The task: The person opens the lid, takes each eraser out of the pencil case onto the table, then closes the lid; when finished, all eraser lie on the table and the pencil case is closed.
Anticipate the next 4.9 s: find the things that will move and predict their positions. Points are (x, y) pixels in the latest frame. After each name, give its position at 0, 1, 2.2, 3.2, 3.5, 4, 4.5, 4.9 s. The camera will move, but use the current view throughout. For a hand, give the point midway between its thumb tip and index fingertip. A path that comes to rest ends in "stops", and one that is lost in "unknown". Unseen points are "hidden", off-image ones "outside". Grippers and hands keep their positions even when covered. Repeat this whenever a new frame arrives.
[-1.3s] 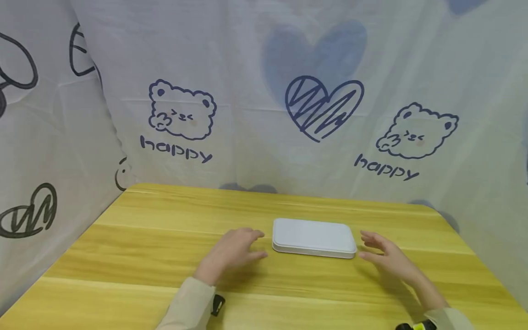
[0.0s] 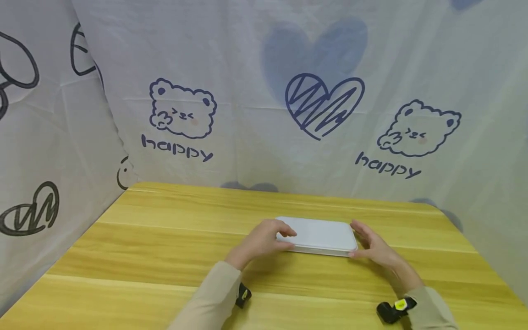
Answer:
left hand: (292, 237) (313, 243) stops

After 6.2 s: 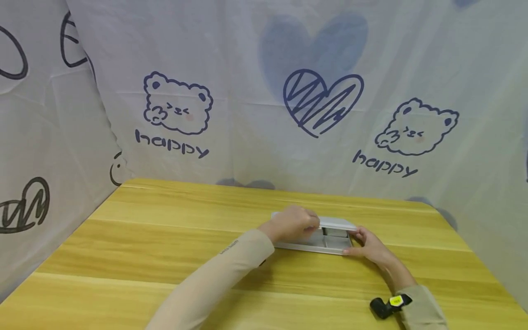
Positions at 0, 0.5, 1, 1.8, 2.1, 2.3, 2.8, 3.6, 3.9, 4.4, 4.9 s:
white pencil case with hinged lid: (314, 232) (314, 231) (313, 226) (312, 219) stops
left hand: (309, 226) (309, 215) (302, 203) (292, 191) (290, 191) (290, 191) (290, 195) (283, 218) (280, 221) stops

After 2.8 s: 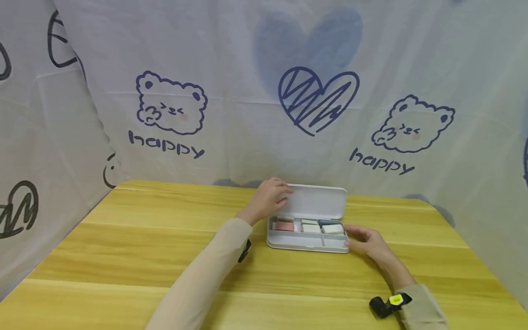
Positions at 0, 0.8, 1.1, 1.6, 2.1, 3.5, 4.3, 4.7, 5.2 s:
pink eraser: (285, 225) (285, 225) (285, 225) (285, 225) (286, 226) (288, 224) (285, 221) (277, 215) (263, 210)
left hand: (287, 194) (281, 218) (277, 221) (275, 222) (276, 223) (279, 217) (278, 213) (270, 208) (255, 203)

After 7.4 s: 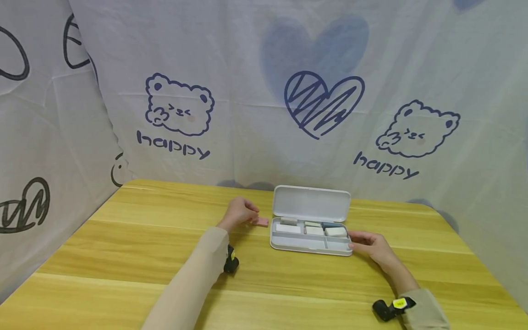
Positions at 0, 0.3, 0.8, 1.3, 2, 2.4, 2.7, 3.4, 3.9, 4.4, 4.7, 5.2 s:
long white eraser: (289, 228) (289, 228) (289, 228) (290, 228) (290, 229) (290, 228) (291, 228) (292, 228) (291, 226) (281, 221) (269, 216) (250, 211)
left hand: (257, 212) (266, 214) (275, 220) (277, 224) (276, 227) (276, 226) (277, 226) (279, 223) (282, 217) (271, 211) (259, 206) (242, 202)

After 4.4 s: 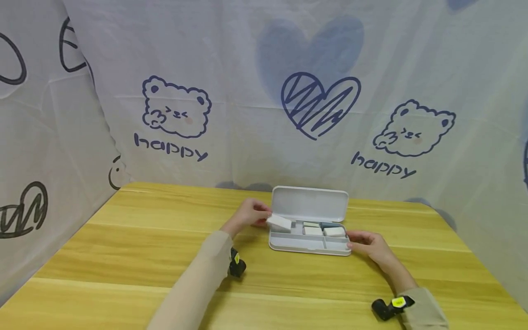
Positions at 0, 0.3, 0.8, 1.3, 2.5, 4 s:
long white eraser: (279, 222) (268, 217) (248, 212) (236, 213) (236, 219) (234, 219)
left hand: (269, 212) (258, 207) (241, 203) (227, 205) (226, 212) (268, 209)

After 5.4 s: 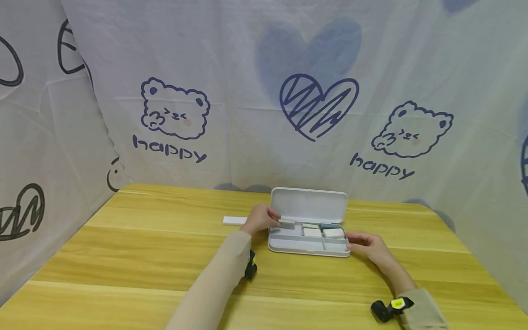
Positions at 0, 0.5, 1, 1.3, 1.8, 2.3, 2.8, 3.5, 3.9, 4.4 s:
gray eraser: (286, 225) (287, 224) (285, 225) (285, 225) (283, 224) (276, 221) (264, 220) (239, 215) (225, 214) (211, 214)
left hand: (278, 219) (278, 220) (278, 219) (278, 218) (277, 215) (271, 212) (258, 211) (233, 206) (219, 205) (206, 206)

